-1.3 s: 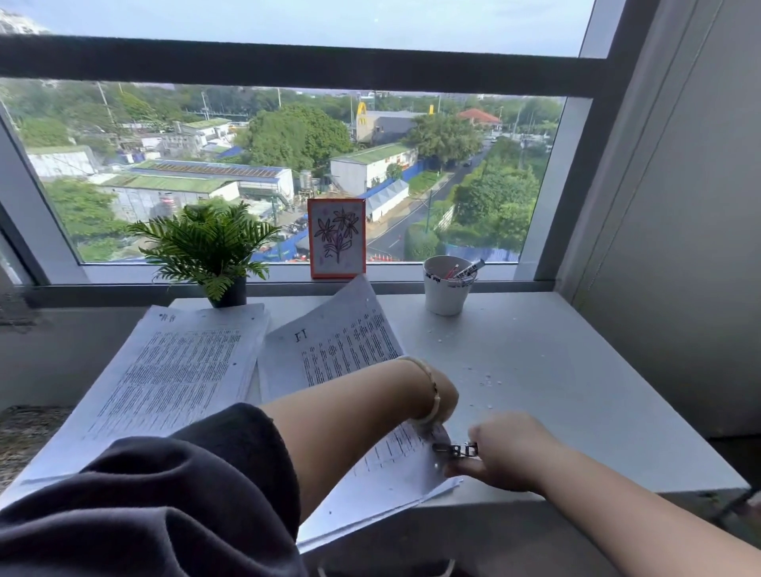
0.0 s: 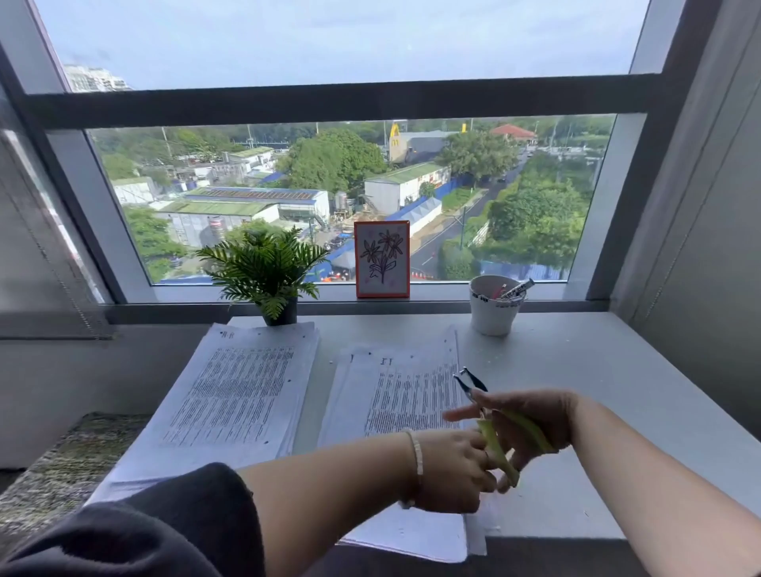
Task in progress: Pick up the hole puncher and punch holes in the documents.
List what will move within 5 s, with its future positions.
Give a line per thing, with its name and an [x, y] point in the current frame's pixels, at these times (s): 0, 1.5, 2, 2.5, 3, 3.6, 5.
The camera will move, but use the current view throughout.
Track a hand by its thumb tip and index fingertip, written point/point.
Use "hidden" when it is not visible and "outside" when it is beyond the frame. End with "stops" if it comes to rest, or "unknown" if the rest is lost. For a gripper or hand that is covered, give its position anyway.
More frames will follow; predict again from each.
green-handled hole puncher: [499, 422] [273, 438] [312, 388] [474, 408] [485, 430] [493, 421] [471, 342]
thin set of printed sheets: [398, 434] [167, 458] [232, 391] stops
thin set of printed sheets: [340, 393] [340, 393] [340, 393] [340, 393] [406, 439] [412, 418] [399, 305]
left hand: [450, 489]/[442, 495] [111, 475]/[110, 464] [180, 400]/[178, 397] [331, 433]/[316, 403] [354, 431]/[341, 429] [379, 394]/[357, 385] [367, 321]/[362, 307]
right hand: [466, 398]/[440, 416] [242, 422]/[239, 451] [287, 372]/[292, 393] [457, 381]/[444, 399] [473, 401]/[453, 414] [486, 391]/[462, 405] [452, 319]/[439, 327]

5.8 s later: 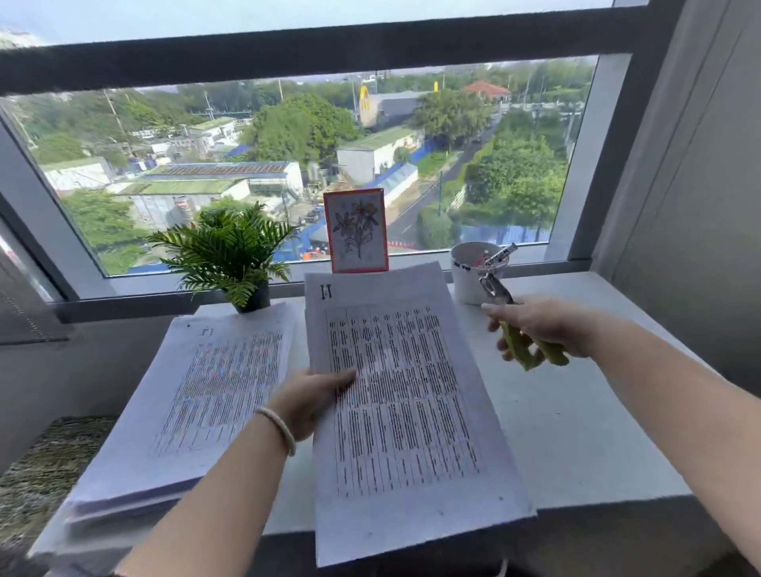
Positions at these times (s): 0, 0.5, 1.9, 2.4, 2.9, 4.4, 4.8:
green-handled hole puncher: [514, 318] [475, 338] [475, 349] [476, 352] [477, 356] [478, 389] [481, 399]
thin set of printed sheets: [398, 399] [399, 419] [396, 428] [406, 440] [419, 429] [399, 401] [402, 417]
left hand: [358, 376]/[357, 375] [360, 402]/[355, 404] [359, 406]/[358, 405] [372, 356]/[327, 300] [448, 354]/[441, 328] [434, 310]/[423, 304] [449, 382]/[456, 369]
right hand: [481, 303]/[492, 333] [473, 314]/[496, 341] [493, 333]/[489, 357] [498, 336]/[493, 349] [491, 333]/[500, 359] [489, 366]/[501, 386] [492, 368]/[495, 385]

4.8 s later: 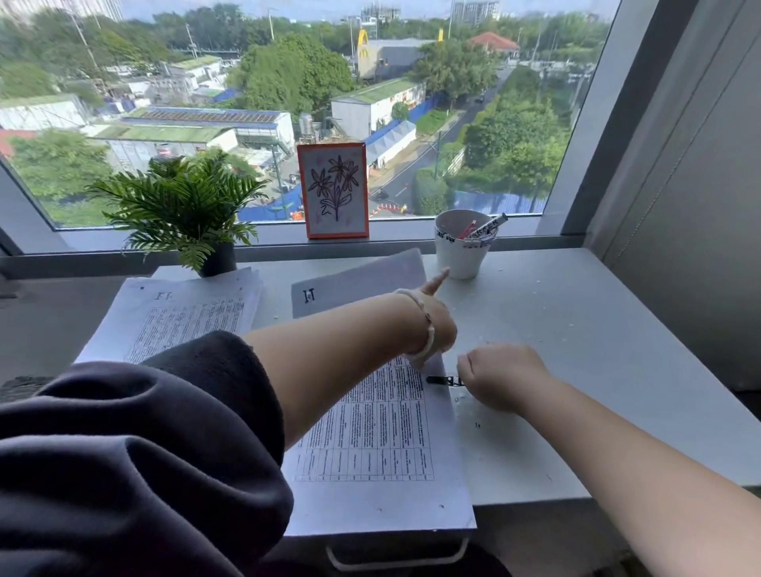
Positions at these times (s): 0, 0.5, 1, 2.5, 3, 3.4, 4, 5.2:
green-handled hole puncher: [454, 382] [457, 392] [454, 398] [478, 427] [480, 434] [483, 437] [501, 424] [219, 471]
thin set of printed sheets: [369, 399] [372, 416] [370, 421] [357, 378] [357, 389] [353, 385] [367, 400] [131, 387]
left hand: [421, 363]/[431, 349] [434, 374]/[424, 367] [433, 366]/[418, 361] [440, 386]/[431, 377] [451, 398]/[430, 386] [447, 396]/[427, 387] [457, 382]/[451, 368] [56, 439]/[74, 415]
right hand: [468, 351]/[470, 368] [467, 356]/[471, 372] [468, 360]/[475, 377] [486, 376]/[496, 393] [489, 380]/[494, 397] [490, 377]/[502, 397] [445, 412]/[449, 401] [258, 403]/[251, 428]

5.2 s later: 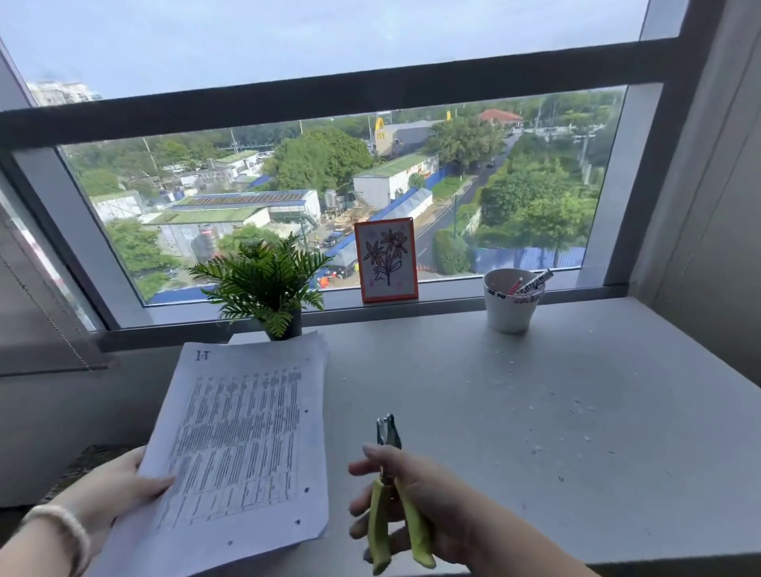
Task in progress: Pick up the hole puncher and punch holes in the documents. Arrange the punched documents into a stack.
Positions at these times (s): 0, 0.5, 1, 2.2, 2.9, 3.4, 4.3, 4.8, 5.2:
green-handled hole puncher: [392, 490] [693, 417] [749, 431] hidden hidden [732, 415] stops
thin set of printed sheets: [232, 443] [242, 438] [250, 435] hidden hidden hidden hidden hidden hidden
thick stack of printed documents: [278, 420] [278, 420] [278, 420] [223, 429] [344, 431] [391, 334] [403, 285] [209, 442] [199, 450]
right hand: [361, 452]/[351, 479] [673, 394]/[691, 422] [706, 449]/outside [269, 426]/[280, 431] [415, 453]/[398, 421] [438, 369]/[439, 344] [445, 325]/[444, 312] [281, 426]/[289, 402] [262, 462]/[268, 436]

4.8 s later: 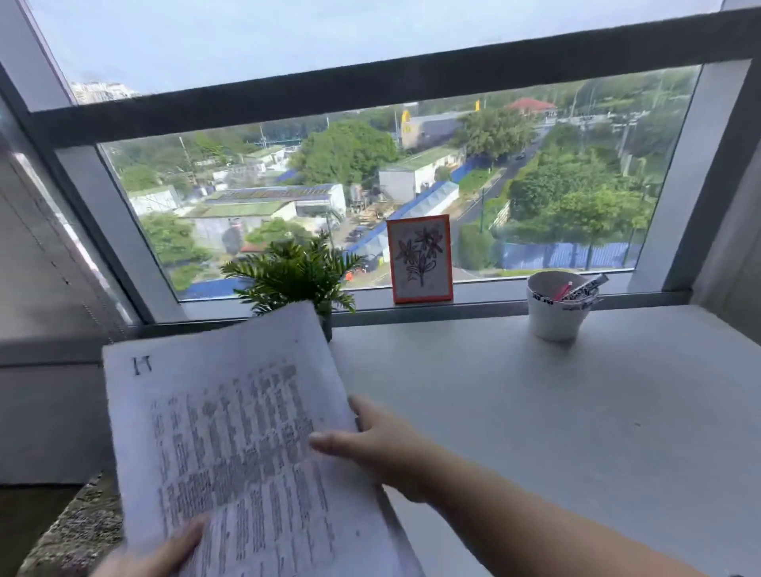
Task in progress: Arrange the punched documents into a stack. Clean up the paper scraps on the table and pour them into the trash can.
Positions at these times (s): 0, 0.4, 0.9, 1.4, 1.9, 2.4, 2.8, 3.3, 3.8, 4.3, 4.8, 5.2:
thick stack of printed documents: [238, 464] [236, 468] [294, 445] [274, 431] stops
small white paper scraps: [608, 432] [608, 432] [608, 432] [608, 432] [608, 432] [608, 432] [608, 432] [608, 432] [608, 432] [608, 432] [608, 432] [592, 466]
right hand: [312, 444]/[319, 415] [291, 475]/[296, 446] [334, 453]/[343, 424] [396, 449]/[391, 456] [602, 342]/[616, 331] [568, 393]/[541, 370] [588, 337]/[598, 309] [560, 366]/[570, 336] [687, 336]/[703, 327] [608, 380]/[589, 350] [608, 338]/[618, 321] [564, 404]/[539, 405]

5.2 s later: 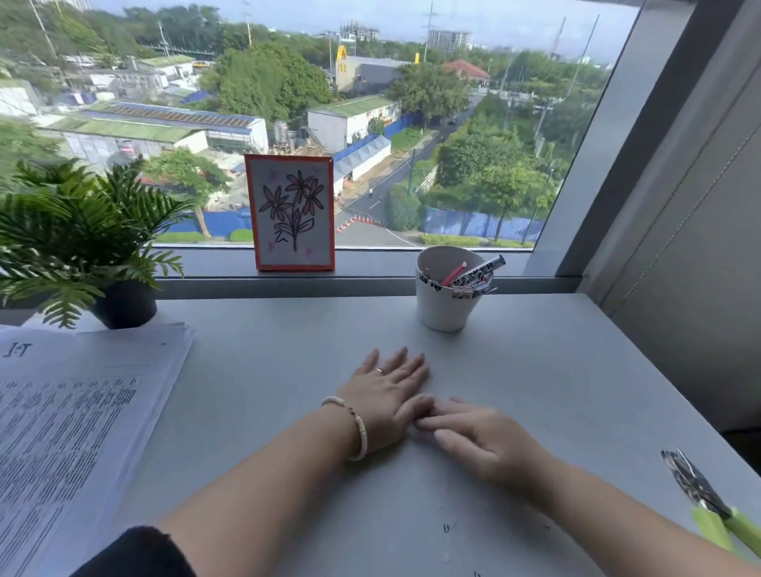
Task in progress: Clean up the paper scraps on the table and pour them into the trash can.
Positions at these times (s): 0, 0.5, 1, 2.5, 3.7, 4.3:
small white paper scraps: [452, 518] [451, 461] [466, 448] [425, 439] [422, 500] hidden
left hand: [434, 396]/[428, 358] [410, 383]/[410, 365] [442, 359]/[439, 331] [337, 428]/[311, 384] [332, 465]/[323, 414] [342, 523]/[285, 461]
right hand: [432, 429]/[408, 420] [445, 345]/[449, 333] [477, 387]/[456, 382] [440, 482]/[435, 410] outside/[502, 498] [350, 444]/[403, 372]

